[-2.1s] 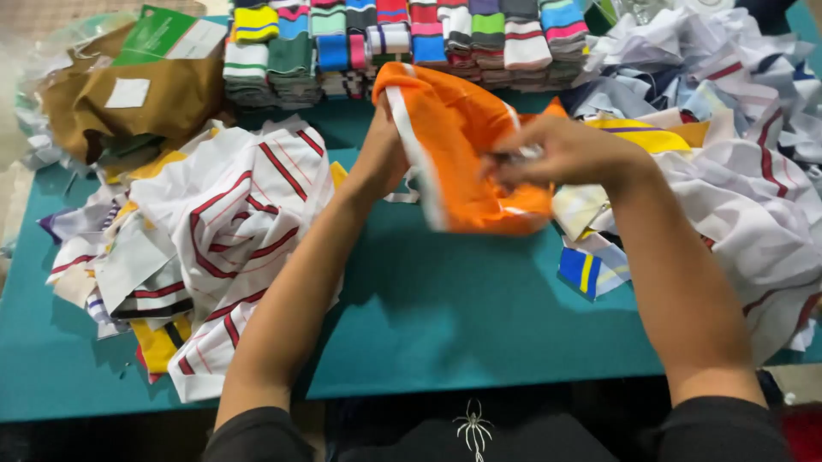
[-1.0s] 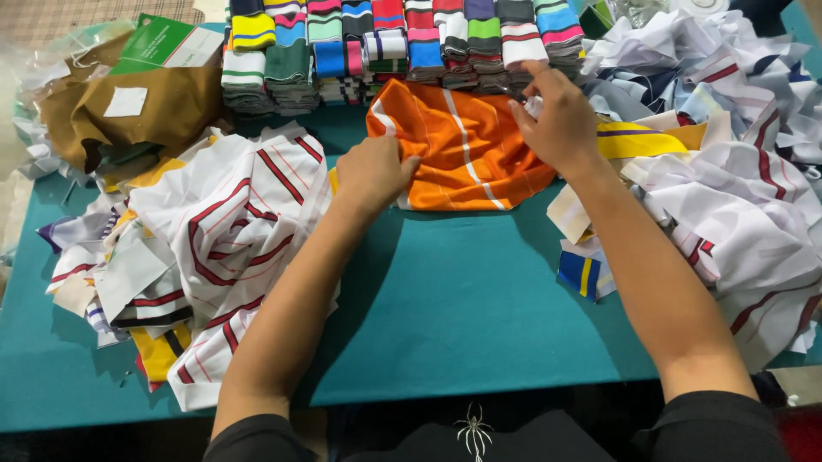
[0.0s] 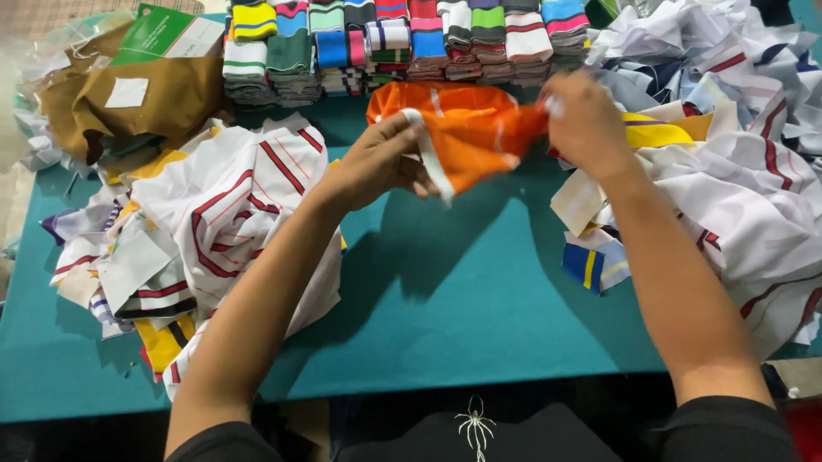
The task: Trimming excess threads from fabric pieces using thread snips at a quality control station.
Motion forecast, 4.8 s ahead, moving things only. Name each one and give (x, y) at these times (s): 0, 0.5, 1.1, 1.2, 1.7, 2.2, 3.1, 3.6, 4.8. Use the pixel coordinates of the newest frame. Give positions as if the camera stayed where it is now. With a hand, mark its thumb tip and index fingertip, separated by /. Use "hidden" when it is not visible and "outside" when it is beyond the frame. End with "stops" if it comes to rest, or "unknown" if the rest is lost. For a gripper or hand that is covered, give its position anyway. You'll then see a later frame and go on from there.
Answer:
orange fabric piece with white stripes and edging: (462, 128) (455, 118) (461, 114) (462, 114) (468, 112) stops
thread snips with white-wrapped handle: (550, 105) (479, 148) (497, 133) (497, 133) (497, 136) (490, 142) (463, 171) stops
left hand: (423, 130)/(433, 139) (446, 169)/(439, 176) (442, 156)/(430, 133) (441, 155)/(426, 126) (434, 156)/(432, 102) (441, 162)/(454, 130) (436, 147)/(438, 108) (453, 159)/(442, 100) (458, 170)/(440, 99)
right hand: (554, 111)/(545, 100) (488, 155)/(484, 140) (500, 136)/(497, 131) (498, 135)/(498, 132) (493, 137)/(496, 134) (486, 144)/(490, 139) (473, 159)/(468, 196) (476, 153)/(460, 195) (475, 153)/(466, 200)

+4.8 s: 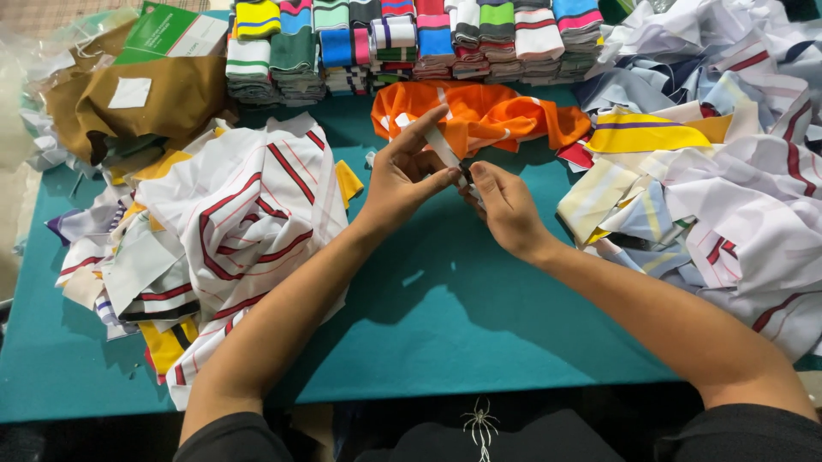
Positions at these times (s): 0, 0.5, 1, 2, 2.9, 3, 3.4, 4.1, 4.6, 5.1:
thread snips with white-wrapped handle: (467, 178) (466, 177) (469, 179) (465, 174) (467, 181) (470, 183) (469, 185) (470, 185) (471, 188) (492, 176)
left hand: (459, 174)/(440, 103) (456, 172)/(437, 102) (462, 182)/(450, 106) (421, 140)/(429, 101) (451, 167)/(446, 106) (460, 174)/(455, 111) (458, 173)/(448, 107) (465, 180)/(453, 107) (464, 185)/(457, 115) (435, 145)/(426, 95)
right hand: (477, 157)/(468, 204) (475, 157)/(467, 201) (478, 154)/(471, 202) (476, 158)/(465, 199) (477, 161)/(466, 204) (480, 162)/(473, 207) (475, 160)/(468, 206) (475, 160)/(475, 210) (474, 160)/(473, 208) (463, 170)/(475, 182)

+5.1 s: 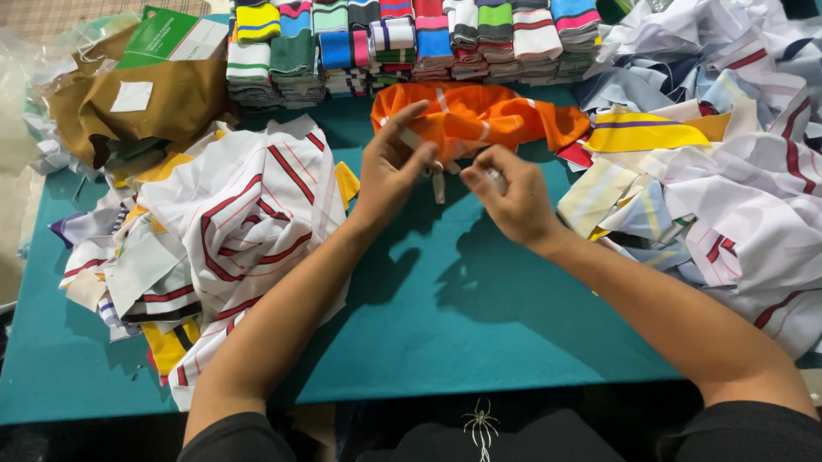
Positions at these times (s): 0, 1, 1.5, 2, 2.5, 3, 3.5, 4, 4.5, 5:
orange fabric piece with white stripes and edging: (475, 117) (461, 130) (469, 119) (469, 124) (466, 124) (466, 126) (454, 121) (451, 125) (460, 157) (461, 131)
thread snips with white-wrapped handle: (492, 175) (550, 130) (568, 118) (562, 115) (588, 103) (571, 107) (562, 115) (550, 126) (467, 255) (563, 101)
left hand: (434, 144)/(426, 95) (465, 191)/(481, 167) (464, 197)/(462, 160) (396, 157)/(382, 176) (310, 86)/(319, 137) (372, 156)/(375, 149) (351, 110)/(346, 70) (385, 221)/(391, 220) (432, 145)/(425, 150) (386, 85)/(383, 102)
right hand: (462, 169)/(475, 181) (525, 114)/(528, 113) (549, 107)/(540, 112) (548, 111)/(539, 108) (569, 102)/(564, 96) (554, 110)/(545, 102) (548, 113)/(541, 110) (536, 114)/(527, 115) (457, 263)/(437, 230) (549, 101)/(557, 90)

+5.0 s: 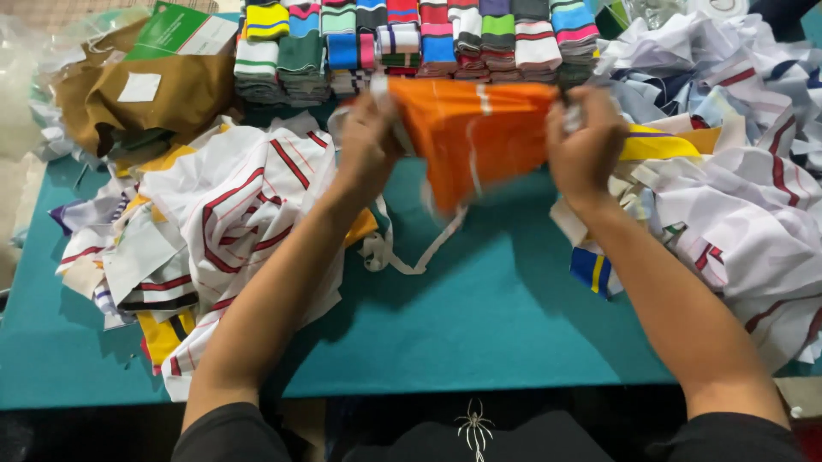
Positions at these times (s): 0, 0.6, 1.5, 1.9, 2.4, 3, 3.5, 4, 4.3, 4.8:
thread snips with white-wrapped handle: (569, 108) (539, 126) (495, 157) (497, 149) (491, 158) (495, 155) (478, 166) (477, 173) (468, 184) (473, 187)
left hand: (400, 83)/(397, 100) (441, 153)/(438, 121) (448, 166)/(441, 135) (440, 141)/(445, 149) (461, 163)/(445, 163) (459, 167)/(440, 164) (437, 145)/(437, 134) (450, 162)/(438, 115) (438, 158)/(418, 100) (465, 177)/(440, 103)
right hand: (556, 108)/(564, 97) (521, 112)/(534, 105) (472, 164)/(479, 141) (458, 167)/(461, 157) (463, 166)/(464, 156) (465, 160)/(469, 154) (483, 152)/(467, 168) (495, 160)/(469, 183) (478, 173)/(459, 188) (483, 160)/(476, 201)

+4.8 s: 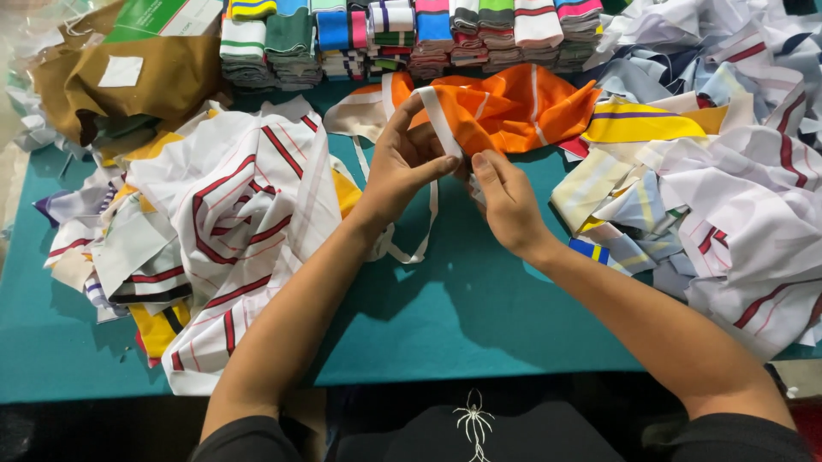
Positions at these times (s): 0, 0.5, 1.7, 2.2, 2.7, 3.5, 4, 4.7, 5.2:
orange fabric piece with white stripes and edging: (480, 113) (482, 114) (488, 111) (488, 112) (492, 109) (470, 122) (469, 108) (474, 115) (478, 130)
thread snips with white-wrapped handle: (471, 177) (472, 179) (482, 170) (478, 171) (486, 158) (527, 127) (505, 129) (499, 139) (519, 137)
left hand: (463, 166)/(437, 88) (460, 165)/(431, 90) (470, 173)/(444, 90) (463, 167)/(432, 86) (476, 185)/(457, 95) (422, 111)/(428, 131) (430, 126)/(438, 142) (442, 144)/(428, 117) (447, 146)/(465, 143)
right hand: (481, 148)/(475, 191) (476, 149)/(475, 193) (493, 141)/(474, 186) (489, 141)/(474, 191) (497, 137)/(476, 181) (524, 138)/(533, 123) (488, 141)/(505, 113) (478, 157)/(491, 128) (505, 132)/(498, 133)

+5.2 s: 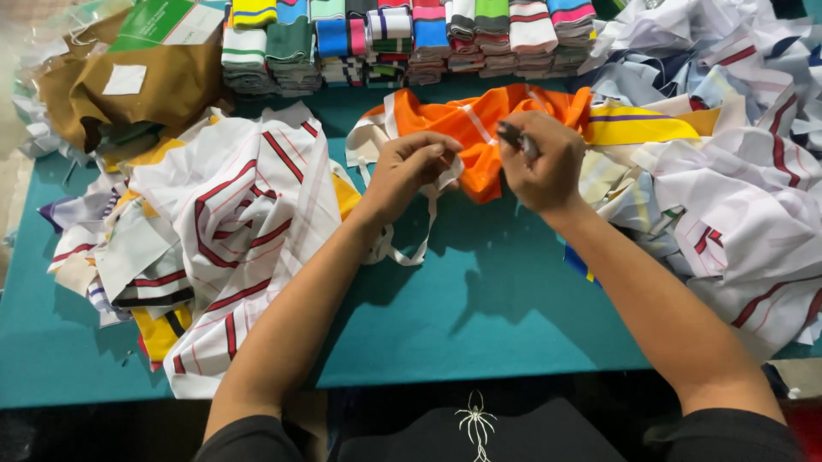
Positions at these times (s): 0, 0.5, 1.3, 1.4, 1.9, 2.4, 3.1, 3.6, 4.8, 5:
orange fabric piece with white stripes and edging: (475, 132) (470, 153) (461, 145) (457, 143) (461, 135) (460, 131) (464, 120) stops
thread snips with white-wrapped handle: (516, 139) (522, 128) (517, 125) (528, 115) (536, 114) (513, 135) (464, 169) (468, 179) stops
left hand: (445, 147)/(463, 144) (422, 135)/(419, 117) (439, 154)/(394, 165) (440, 172)/(406, 181) (441, 141)/(442, 151) (418, 123)/(431, 139) (441, 158)/(425, 91) (460, 164)/(428, 78) (452, 160)/(422, 83) (460, 170)/(423, 75)
right hand: (502, 134)/(495, 135) (512, 126)/(507, 126) (499, 132)/(514, 127) (504, 119)/(519, 121) (518, 108)/(529, 123) (483, 127)/(504, 127) (473, 147)/(471, 195) (472, 146)/(472, 194) (468, 156)/(466, 188) (472, 146)/(471, 193)

